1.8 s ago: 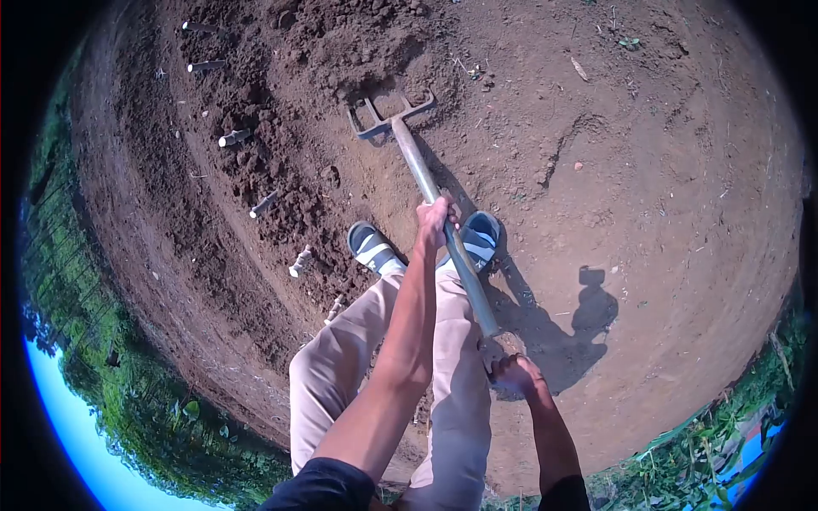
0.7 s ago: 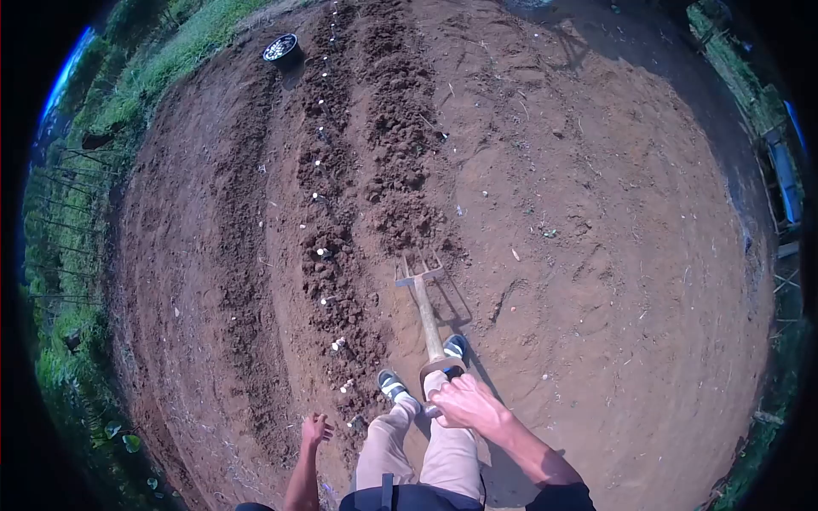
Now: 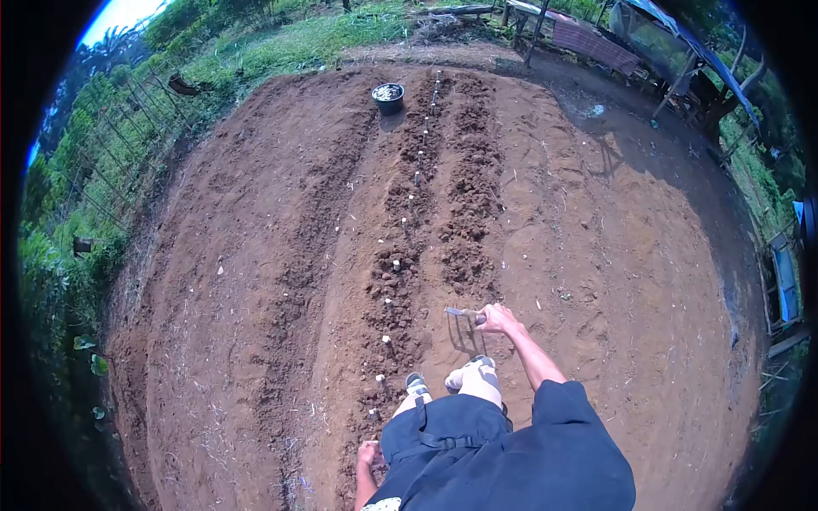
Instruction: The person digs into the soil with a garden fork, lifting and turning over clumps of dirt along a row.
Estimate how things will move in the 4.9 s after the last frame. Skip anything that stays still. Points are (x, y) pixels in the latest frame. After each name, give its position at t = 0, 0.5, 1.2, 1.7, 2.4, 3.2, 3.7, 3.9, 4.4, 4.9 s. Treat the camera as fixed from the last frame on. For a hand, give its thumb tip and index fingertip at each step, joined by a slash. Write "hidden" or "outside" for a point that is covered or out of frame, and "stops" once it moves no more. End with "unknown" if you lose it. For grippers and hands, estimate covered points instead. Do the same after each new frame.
garden fork with wooden shaft and D-handle: (470, 314) (475, 334) (496, 302) (487, 299) (496, 292) (496, 272) (482, 282) (483, 285) (485, 281) (490, 275)
left hand: (375, 443)/(376, 443) (358, 438)/(359, 440) (374, 443)/(374, 445) (357, 436)/(357, 436) (361, 445)/(362, 445) (366, 440)/(366, 442) (361, 446)/(359, 445) (355, 442)/(355, 442) (358, 439)/(356, 440) (370, 380)/(368, 383)
right hand: (478, 330)/(481, 324) (489, 337)/(492, 330) (536, 277)/(552, 279) (493, 311)/(499, 309) (512, 277)/(525, 276) (509, 268)/(517, 268) (489, 283)/(498, 283) (489, 284)/(498, 283) (487, 285)/(495, 285) (489, 287)/(493, 288)

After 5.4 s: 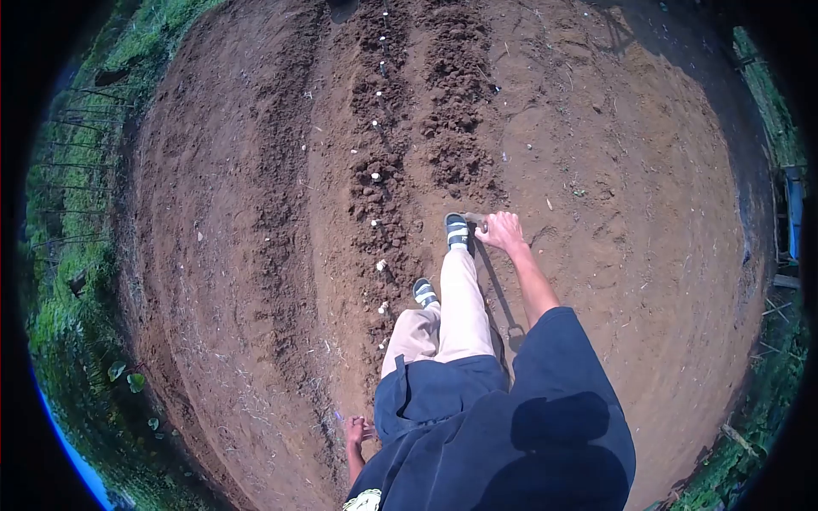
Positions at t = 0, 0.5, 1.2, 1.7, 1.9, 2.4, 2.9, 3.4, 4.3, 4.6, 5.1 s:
garden fork with wooden shaft and D-handle: (473, 218) (487, 259) (474, 278) (468, 276) (480, 273) (486, 276) (487, 289) (499, 296) (491, 260) (501, 268) (504, 268)
left hand: (360, 417)/(359, 416) (340, 411)/(340, 408) (398, 334)/(398, 329) (453, 312)/(451, 309) (458, 302)/(458, 306) (493, 295)/(490, 290) (491, 312)/(486, 309) (505, 313)/(500, 315) (304, 385)/(300, 383) (352, 385)/(345, 382) (342, 370)/(334, 365)
right hand: (479, 231)/(490, 227) (475, 297)/(483, 294) (473, 352)/(477, 354) (471, 350)/(473, 353) (486, 353)/(489, 359) (484, 380)/(489, 380) (490, 397)/(496, 394) (519, 394)/(530, 396) (509, 246)/(519, 244) (506, 257)/(521, 255) (506, 279)/(520, 275)

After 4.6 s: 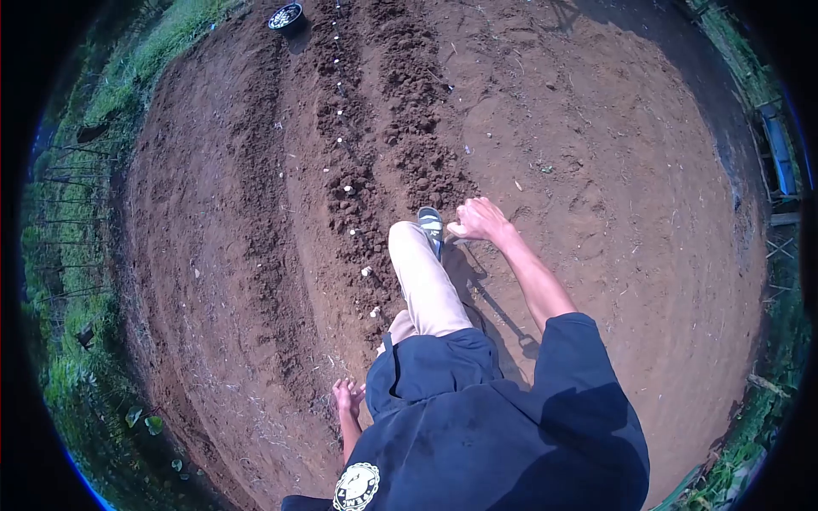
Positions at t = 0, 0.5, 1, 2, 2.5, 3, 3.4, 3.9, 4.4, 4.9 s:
garden fork with wooden shaft and D-handle: (452, 236) (457, 237) (475, 223) (464, 261) (469, 287) (462, 292) (457, 289) (465, 279) (468, 254) (470, 315)
left hand: (345, 380)/(339, 379) (333, 365)/(326, 363) (338, 356)/(333, 354) (343, 417)/(338, 414) (369, 426)/(365, 420) (385, 427)/(381, 425) (377, 403)/(374, 400) (449, 317)/(449, 315) (347, 366)/(346, 363) (364, 392)/(362, 391)
right hand: (454, 225)/(471, 222) (459, 246)/(475, 242) (481, 249)/(490, 247) (466, 286)/(476, 285) (477, 348)/(487, 348) (480, 362)/(487, 367) (476, 351)/(482, 358) (482, 354)/(490, 360) (478, 280)/(488, 279) (490, 342)/(503, 336)

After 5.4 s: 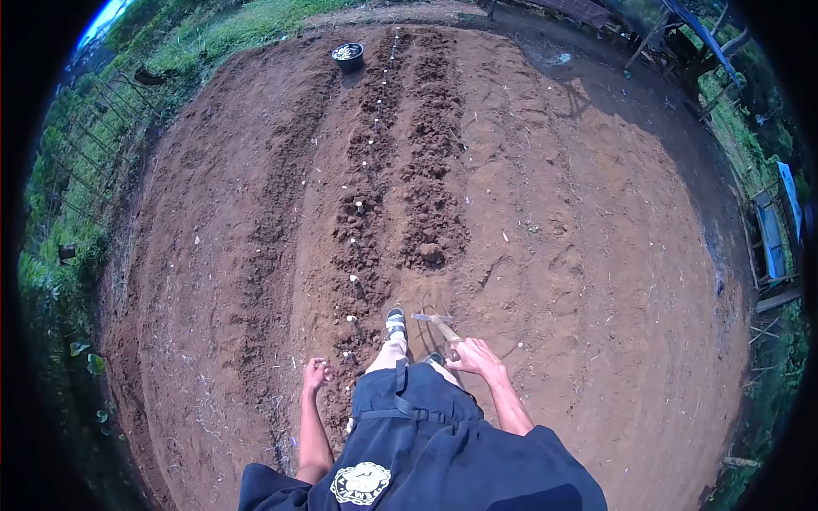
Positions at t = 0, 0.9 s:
garden fork with wooden shaft and D-handle: (446, 331) (431, 345)
left hand: (323, 364)/(322, 361) (327, 404)/(327, 402)
right hand: (450, 364)/(458, 352) (451, 336)/(469, 329)

